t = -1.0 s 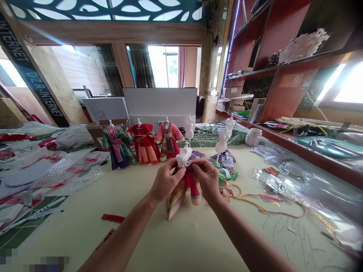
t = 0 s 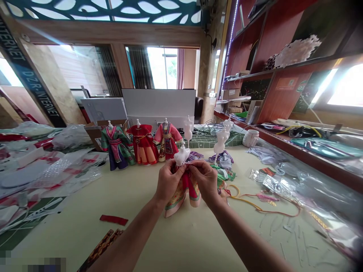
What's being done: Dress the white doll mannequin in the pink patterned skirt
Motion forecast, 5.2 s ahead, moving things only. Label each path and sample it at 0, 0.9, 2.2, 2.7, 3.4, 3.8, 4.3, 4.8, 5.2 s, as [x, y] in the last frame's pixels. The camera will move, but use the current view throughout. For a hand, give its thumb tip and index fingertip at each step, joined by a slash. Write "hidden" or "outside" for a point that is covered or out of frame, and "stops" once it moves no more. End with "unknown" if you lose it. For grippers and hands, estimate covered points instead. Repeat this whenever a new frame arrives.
right hand: [191, 165]/[190, 165] [192, 168]/[192, 167] [191, 170]/[192, 169] [192, 174]/[192, 167] [199, 164]/[195, 162] [199, 165]/[198, 167] [200, 166]/[199, 168] [197, 170]/[191, 172] [196, 170]/[189, 173]

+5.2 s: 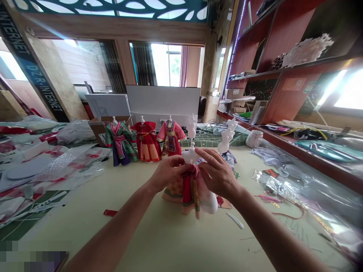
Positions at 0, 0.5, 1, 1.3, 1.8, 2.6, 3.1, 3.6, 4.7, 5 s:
white doll mannequin: [191, 157] [190, 157] [194, 158] [192, 158] [195, 160] [199, 182] [195, 184] stops
pink patterned skirt: [186, 189] [185, 189] [187, 189] [188, 189] [188, 210] [187, 241] [184, 244] stops
left hand: [193, 166]/[193, 161] [192, 167]/[192, 159] [196, 168]/[194, 159] [194, 168]/[195, 162] [197, 174]/[199, 168] [204, 195]/[201, 187] [203, 197]/[199, 189] [201, 199]/[197, 191] stops
right hand: [202, 168]/[195, 171] [201, 168]/[195, 170] [206, 168]/[201, 169] [210, 166]/[207, 168] [212, 173]/[211, 176] [209, 191]/[208, 196] [205, 194]/[202, 198] [202, 199]/[196, 201] [207, 194]/[203, 198] [205, 196]/[200, 200]

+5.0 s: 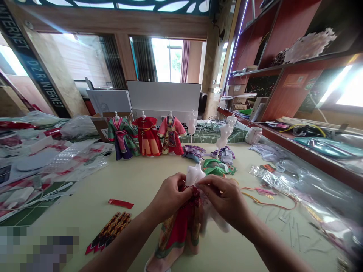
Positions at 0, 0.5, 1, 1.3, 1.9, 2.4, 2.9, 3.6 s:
white doll mannequin: [194, 176] [194, 175] [193, 170] [192, 165] [190, 162] [191, 164] [192, 169] [196, 170]
pink patterned skirt: [181, 226] [181, 225] [183, 216] [184, 210] [185, 207] [186, 207] [192, 214] [194, 211]
left hand: [196, 187]/[195, 182] [195, 187]/[193, 182] [193, 182]/[193, 176] [193, 176]/[192, 171] [192, 172]/[191, 166] [191, 175]/[190, 167] [198, 182]/[193, 176] [200, 186]/[200, 180]
right hand: [202, 185]/[198, 188] [199, 188]/[193, 188] [201, 199]/[196, 193] [201, 200]/[198, 199] [197, 201]/[194, 196] [202, 194]/[199, 192] [207, 185]/[203, 184] [210, 185]/[206, 183]

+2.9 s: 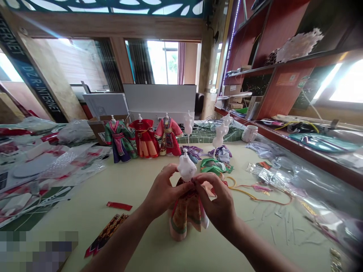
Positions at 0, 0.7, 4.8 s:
left hand: [192, 181]/[188, 175] [195, 185]/[195, 179] unknown
right hand: [202, 183]/[197, 182] [205, 183]/[200, 181] outside

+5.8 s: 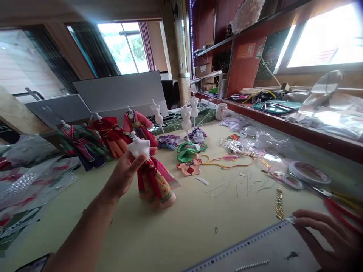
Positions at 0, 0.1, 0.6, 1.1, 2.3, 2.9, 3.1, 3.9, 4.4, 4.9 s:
red and yellow scissors: [341, 207] [341, 207] [341, 207] [341, 207] [349, 207] outside outside outside outside outside
small piece of tape: [290, 220] [282, 221] [259, 220] [236, 222] hidden [224, 245] [222, 242] [236, 260] [235, 259] [216, 241]
left hand: [146, 154]/[149, 144] [144, 154]/[147, 143] [139, 152]/[145, 144] [124, 182]/[121, 173] unknown
right hand: [296, 223]/[293, 222] [289, 227]/[285, 223] [265, 224]/[262, 222] [243, 226]/[243, 229] [355, 218]/[348, 210] outside outside outside outside outside

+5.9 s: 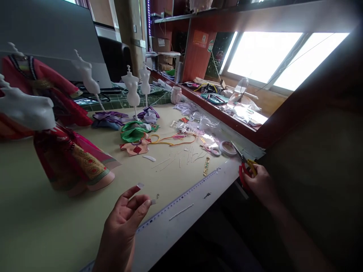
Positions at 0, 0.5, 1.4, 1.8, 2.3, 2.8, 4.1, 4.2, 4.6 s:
red and yellow scissors: [245, 164] [240, 151] [236, 154] [234, 151] [231, 156] stops
small piece of tape: [140, 186] [148, 191] [150, 192] [155, 192] [160, 196] [159, 195] [149, 202] [141, 204] [109, 208]
small snippet of tape: [153, 202] [160, 207] [159, 206] [166, 203] [170, 210] [187, 213] [216, 198] stops
left hand: [151, 198]/[138, 185] [156, 201]/[147, 191] [154, 199]/[148, 194] [158, 199]/[153, 193] [164, 207]/[158, 198] [165, 213]/[159, 200] [144, 214]/[149, 205] [134, 217]/[141, 207] [103, 224]/[115, 209]
right hand: [240, 171]/[248, 167] [238, 155]/[243, 155] [234, 153]/[238, 156] [233, 151]/[234, 149] [177, 211]/[175, 212] [194, 210]/[196, 216] [178, 201]/[175, 199] [153, 204]/[150, 204] [112, 203]/[118, 210]

